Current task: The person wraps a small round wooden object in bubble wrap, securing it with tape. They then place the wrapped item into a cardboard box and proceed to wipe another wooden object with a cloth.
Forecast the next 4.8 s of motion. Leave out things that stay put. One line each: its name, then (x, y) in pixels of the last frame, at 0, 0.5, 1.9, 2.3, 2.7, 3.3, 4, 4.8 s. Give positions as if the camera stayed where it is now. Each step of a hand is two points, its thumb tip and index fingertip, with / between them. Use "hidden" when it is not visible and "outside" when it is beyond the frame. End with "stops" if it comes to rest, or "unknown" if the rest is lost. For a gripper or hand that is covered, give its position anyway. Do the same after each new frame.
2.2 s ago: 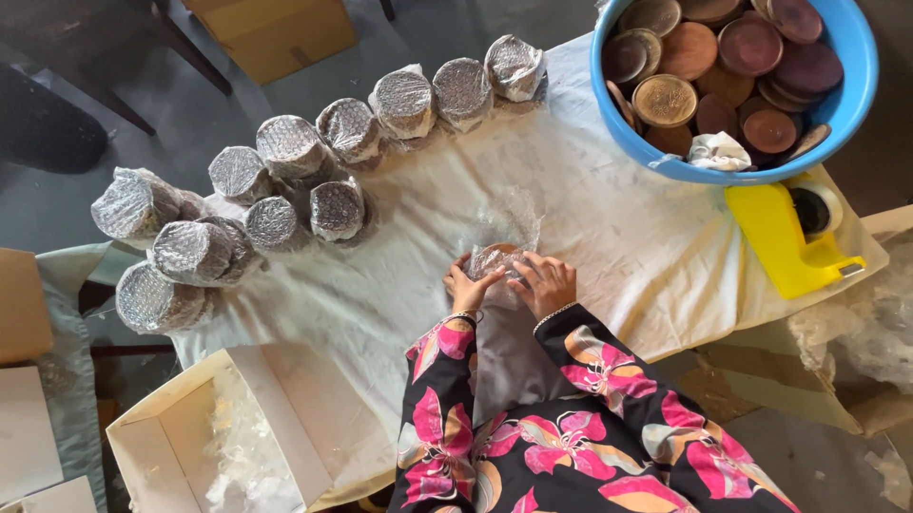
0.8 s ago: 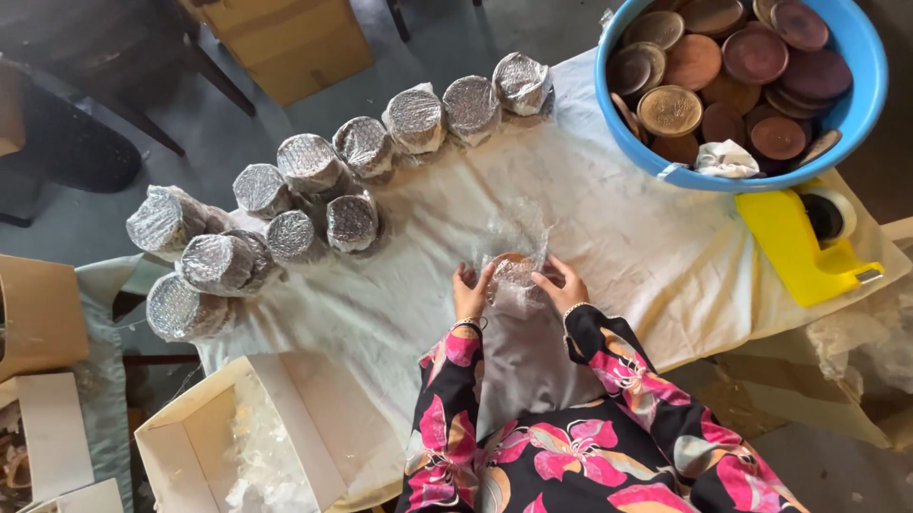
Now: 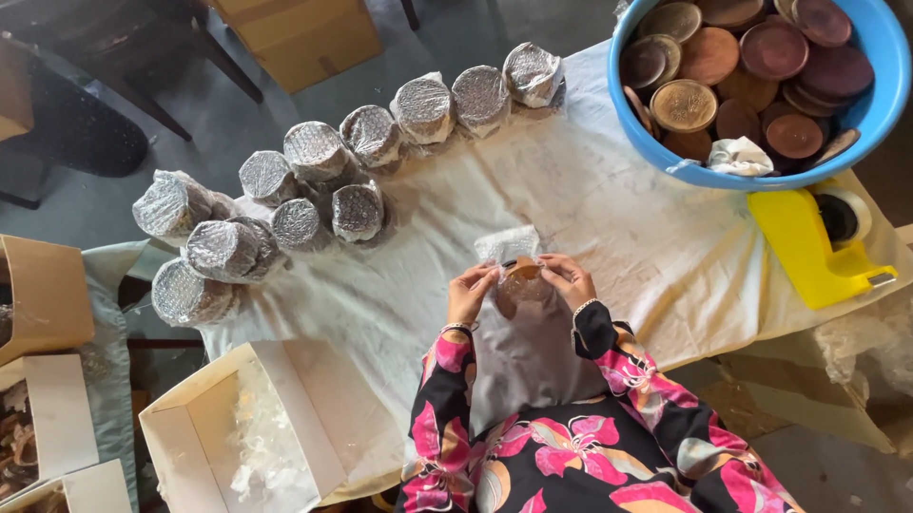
left hand: (494, 271)/(497, 268) (490, 276)/(478, 259) (508, 280)/(470, 252) (502, 279)/(493, 256) (501, 278)/(502, 266) (498, 289)/(502, 273) (502, 277)/(506, 267) (501, 287)/(501, 266)
right hand: (546, 270)/(542, 262) (540, 275)/(543, 274) (531, 268)/(525, 264) (523, 269)/(524, 255) (522, 269)/(520, 262) (521, 271)/(515, 269) (516, 266)/(517, 255) (517, 277)/(515, 271)

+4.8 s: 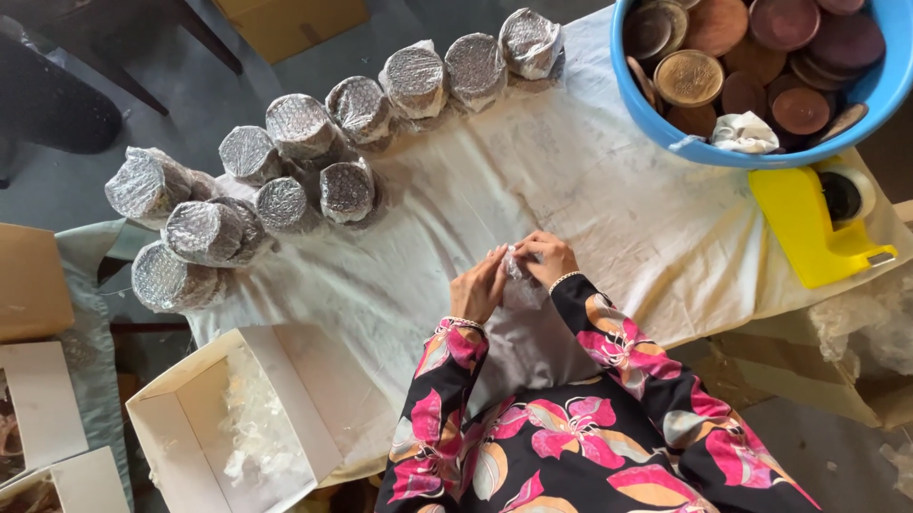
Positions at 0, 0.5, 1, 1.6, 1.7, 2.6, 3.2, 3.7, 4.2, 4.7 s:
left hand: (503, 269)/(503, 247) (510, 264)/(501, 236) (502, 266)/(499, 259) (498, 263)/(497, 254) (495, 263)/(496, 257) (515, 294)/(503, 264) (510, 278)/(472, 243) (511, 278)/(490, 249) (514, 278)/(496, 247) (514, 275)/(497, 241)
right hand: (518, 259)/(516, 252) (520, 254)/(517, 247) (514, 262)/(512, 252) (512, 269)/(509, 250) (511, 267)/(510, 256) (519, 304)/(510, 266) (517, 281)/(511, 254) stops

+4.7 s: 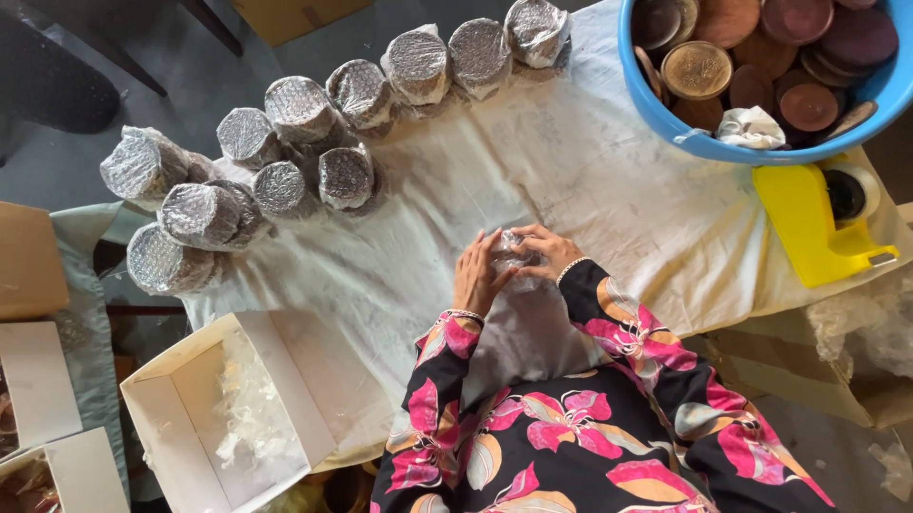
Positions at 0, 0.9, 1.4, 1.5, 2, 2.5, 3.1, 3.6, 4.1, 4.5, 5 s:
strip of clear tape: hidden hidden hidden hidden (880, 237) (882, 241) (882, 269) (868, 273) (888, 280) (555, 246) (513, 240)
left hand: (515, 269)/(498, 234) (520, 261)/(514, 239) (523, 258)/(517, 236) (523, 256)/(518, 235) (524, 258)/(519, 235) (524, 259)/(518, 236) (521, 260)/(515, 236) (519, 259)/(513, 235) (521, 258)/(516, 234) (515, 261)/(506, 241) (513, 261)/(502, 242)
right hand: (518, 274)/(519, 253) (777, 210)/(783, 201) (892, 240)/outside (886, 237)/(908, 234) (889, 231)/(896, 237) (894, 242)/outside (895, 276)/outside (873, 271)/(900, 278) (897, 280)/outside (558, 245)/(572, 243) (513, 242)/(528, 239)

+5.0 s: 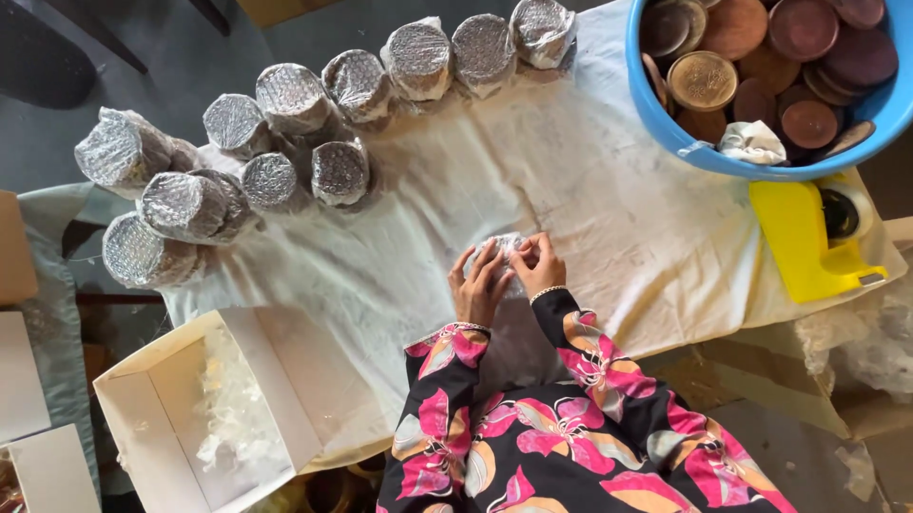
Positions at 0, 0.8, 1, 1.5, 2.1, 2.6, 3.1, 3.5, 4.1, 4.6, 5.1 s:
round wooden pot in bubble wrap: (501, 264) (500, 264) (501, 264) (501, 263) (505, 264) (504, 266) (505, 265) (508, 266) (520, 264) (498, 255) (496, 258)
left hand: (511, 273)/(501, 252) (512, 274)/(500, 257) (512, 275)/(500, 257) (509, 270)/(498, 247) (509, 270)/(498, 248) (509, 271)/(498, 249) (507, 272)/(498, 249) (495, 265)/(489, 249) (520, 299)/(501, 239) (462, 245)/(480, 253) (503, 266)/(449, 229)
right hand: (510, 252)/(525, 249) (509, 248)/(526, 247) (509, 248)/(524, 246) (509, 251)/(532, 250) (518, 250)/(536, 249) (518, 251)/(531, 248) (519, 250)/(520, 252) (509, 285)/(518, 237) (560, 242)/(553, 232) stops

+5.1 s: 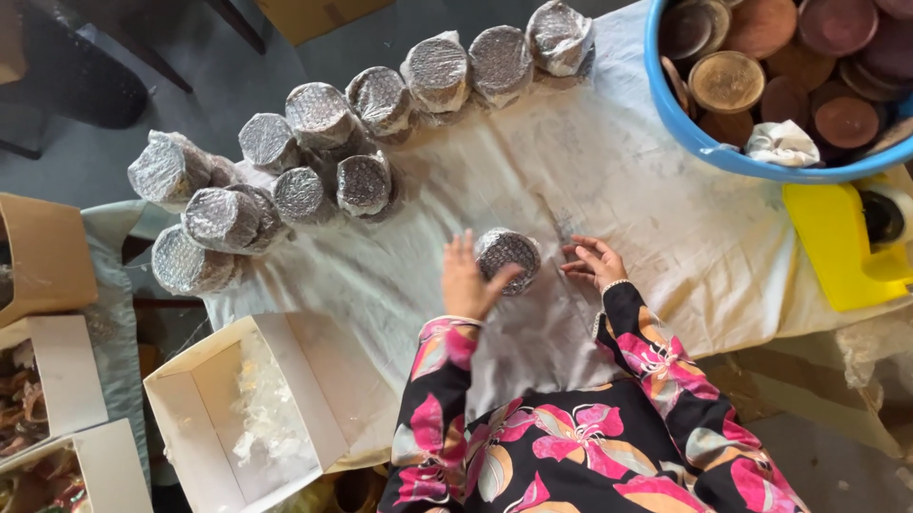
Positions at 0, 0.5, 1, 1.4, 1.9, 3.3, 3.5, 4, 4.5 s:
round wooden pot in bubble wrap: (506, 261) (496, 242) (434, 154) (432, 151) (445, 153) stops
crumpled white cloth: (782, 145) (782, 145) (782, 145) (782, 145) (782, 145) (501, 301) (504, 313) (510, 308) (561, 295)
left hand: (518, 269)/(464, 232) (521, 272)/(484, 218) (466, 183)/(425, 145) (473, 190)/(440, 149) (539, 255)/(504, 218) (511, 300)/(513, 288) (522, 309)/(529, 310) (527, 298)/(532, 310) (585, 299)/(551, 263)
right hand: (580, 248)/(573, 237) (579, 250)/(573, 239) (581, 251)/(575, 241) (581, 250)/(574, 241) (582, 248)/(576, 240) (609, 259)/(607, 256) (732, 158)/(749, 135) (769, 113)/(764, 111) (716, 159)/(719, 142)

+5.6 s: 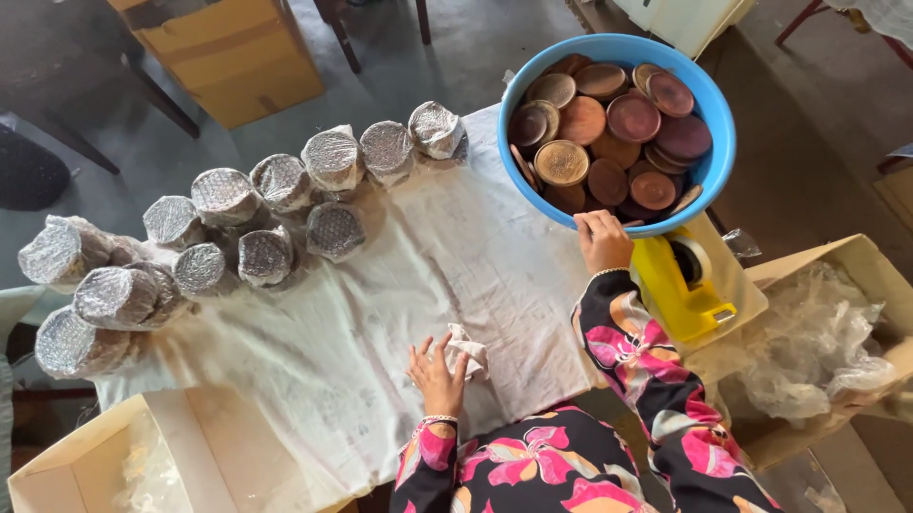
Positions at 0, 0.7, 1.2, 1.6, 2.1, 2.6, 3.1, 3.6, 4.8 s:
crumpled white cloth: (464, 353) (456, 358) (455, 353) (450, 355) (412, 369) (412, 369) (412, 369) (422, 349) (421, 346)
small whitish tape scrap: hidden hidden hidden (578, 205) (453, 366) (399, 407) (284, 462) outside hidden
left hand: (466, 356)/(449, 336) (451, 354)/(438, 338) (452, 357)/(442, 342) (448, 359)/(441, 345) (463, 367)/(455, 353) (418, 396)/(409, 394) (346, 417)/(340, 412) outside outside
right hand: (575, 217)/(578, 217) (552, 238)/(566, 218) (559, 225)/(559, 213) (586, 194)/(587, 187) (471, 342)/(471, 336) (433, 380)/(424, 375) (396, 387)/(387, 380) (432, 362)/(420, 326) (427, 332)/(428, 327)

